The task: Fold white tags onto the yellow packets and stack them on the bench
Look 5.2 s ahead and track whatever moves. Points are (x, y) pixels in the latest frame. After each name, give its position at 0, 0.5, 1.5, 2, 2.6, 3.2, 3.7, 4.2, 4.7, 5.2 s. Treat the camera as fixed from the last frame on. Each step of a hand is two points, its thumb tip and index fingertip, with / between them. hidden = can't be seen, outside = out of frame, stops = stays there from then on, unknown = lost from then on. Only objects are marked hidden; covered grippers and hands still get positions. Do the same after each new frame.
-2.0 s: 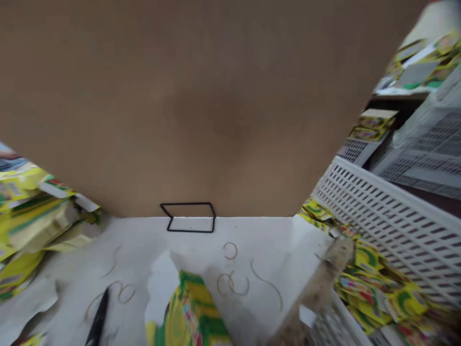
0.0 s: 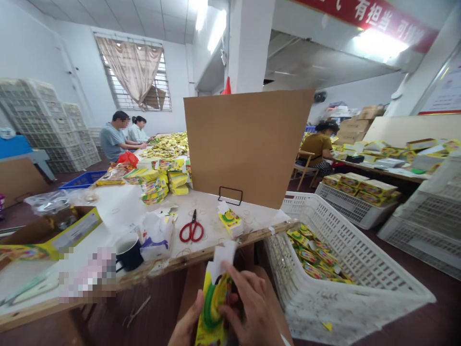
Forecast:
yellow packet with white flap: (215, 299) (224, 307) (226, 303) (224, 317) (230, 327) (231, 325) (230, 330) (241, 327) hidden hidden
yellow packet with white flap: (230, 218) (230, 218) (230, 218) (230, 218) (230, 218) (230, 218) (230, 218) (230, 218) (227, 219) (200, 286)
left hand: (205, 289)/(229, 295) (220, 299)/(228, 291) (221, 294)/(206, 265) (217, 300)/(212, 277) (220, 308)/(223, 288) (222, 306)/(224, 282) (226, 307)/(227, 280) (229, 305)/(227, 276) (215, 293)/(216, 278) (196, 272)/(213, 270)
right hand: (226, 304)/(233, 266) (231, 294)/(237, 271) (234, 284)/(234, 268) (232, 295)/(226, 287) (235, 292)/(234, 294) (234, 294)/(229, 281) (237, 301)/(232, 279) (250, 280)/(244, 277) (228, 226)/(229, 226) (199, 336)/(199, 320)

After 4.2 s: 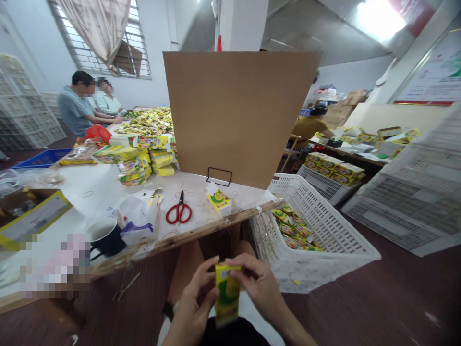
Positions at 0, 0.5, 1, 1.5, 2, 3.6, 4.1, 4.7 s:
yellow packet with white flap: (219, 199) (217, 201) (188, 273) (199, 294) (200, 291) (215, 296) (211, 293) (209, 294)
left hand: (219, 287)/(216, 258) (205, 276)/(205, 260) (184, 257)/(202, 252) (199, 274)/(213, 289) (209, 284)/(221, 283) (215, 292)/(210, 260) (212, 285)/(208, 256) (211, 286)/(209, 258)
right hand: (240, 261)/(234, 258) (217, 207)/(218, 208) (188, 324)/(187, 306) (214, 279)/(207, 277) (211, 283)/(208, 287) (227, 264)/(218, 255) (215, 278)/(214, 258) (218, 276)/(216, 257)

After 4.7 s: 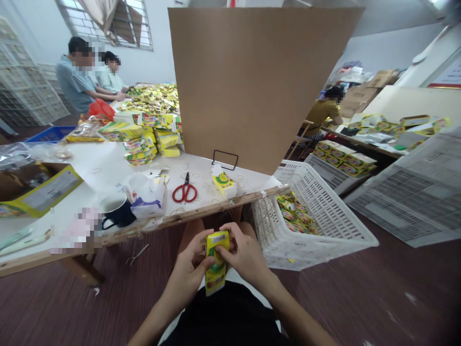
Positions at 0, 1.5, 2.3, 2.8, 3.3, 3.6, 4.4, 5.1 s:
yellow packet with white flap: (223, 180) (195, 235) (207, 248) (216, 248) (223, 267) (218, 257) (217, 261) (277, 197)
left hand: (217, 255)/(214, 232) (193, 231)/(199, 222) (208, 243)/(215, 235) (208, 247)/(201, 223) (216, 261)/(212, 232) (214, 253)/(213, 232) (213, 253)/(211, 231) (210, 242)/(208, 230)
right hand: (222, 248)/(221, 232) (205, 264)/(205, 271) (213, 239)/(212, 230) (224, 241)/(223, 223) unknown

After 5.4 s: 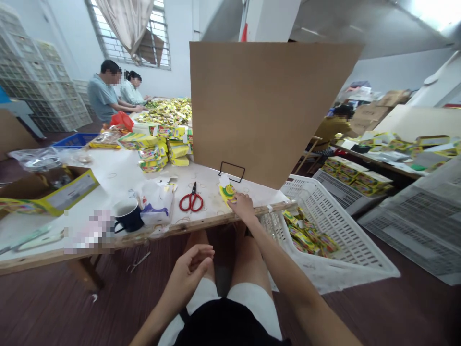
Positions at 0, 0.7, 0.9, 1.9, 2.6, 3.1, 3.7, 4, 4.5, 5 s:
yellow packet with white flap: (228, 192) (201, 260) (208, 263) (217, 258) (223, 276) (222, 281) (220, 278) (224, 284) (221, 280) (223, 277)
left hand: (213, 259)/(215, 250) (198, 243)/(209, 242) (205, 251)/(213, 247) (215, 256)/(209, 239) (220, 272)/(214, 249) (220, 273)/(218, 247) (221, 271)/(217, 245) (224, 277)/(222, 248) (221, 272)/(218, 245) (215, 258)/(220, 249)
right hand: (229, 201)/(232, 196) (204, 284)/(199, 270) (214, 258)/(210, 234) (221, 250)/(220, 246) (229, 252)/(225, 251) (232, 255)/(224, 245) (224, 259)/(223, 242) (228, 265)/(223, 247) (228, 253)/(221, 242) unknown

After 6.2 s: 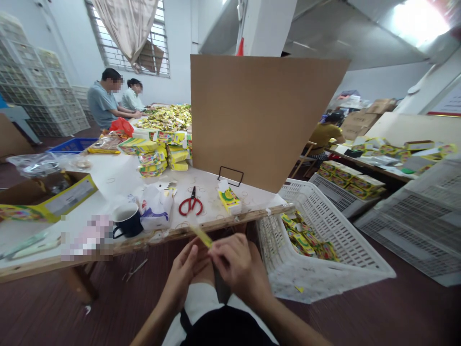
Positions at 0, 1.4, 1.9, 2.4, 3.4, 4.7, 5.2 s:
yellow packet with white flap: (204, 237) (212, 279) (211, 261) (212, 260) (221, 260) (225, 286) (223, 283)
left hand: (197, 246)/(204, 241) (219, 266)/(226, 255) (212, 259)/(214, 245) (213, 259)/(217, 253) (216, 265)/(205, 236) (226, 287)/(221, 250) (224, 284)/(222, 251)
right hand: (215, 249)/(213, 255) (223, 263)/(224, 267) (216, 263)/(212, 255) (215, 262)/(217, 259) (227, 259)/(229, 234) (235, 259)/(226, 251) (228, 268)/(224, 248)

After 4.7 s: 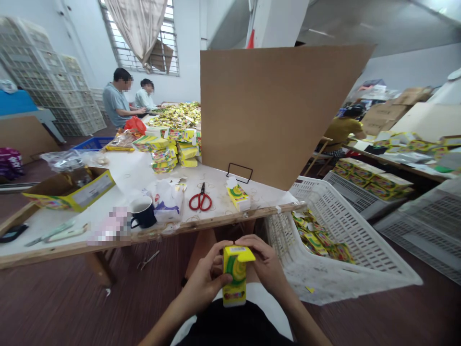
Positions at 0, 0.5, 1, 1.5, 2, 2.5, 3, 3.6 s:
left hand: (236, 277)/(231, 242) (234, 274)/(231, 243) (231, 272)/(230, 241) (233, 272)/(229, 242) (237, 274)/(230, 241) (244, 278)/(234, 243) stops
right hand: (245, 251)/(236, 243) (237, 260)/(234, 241) (235, 259)/(232, 241) (236, 259)/(232, 239) (237, 255)/(232, 237) (240, 259)/(235, 240) (243, 262)/(236, 242) (244, 263)/(237, 243)

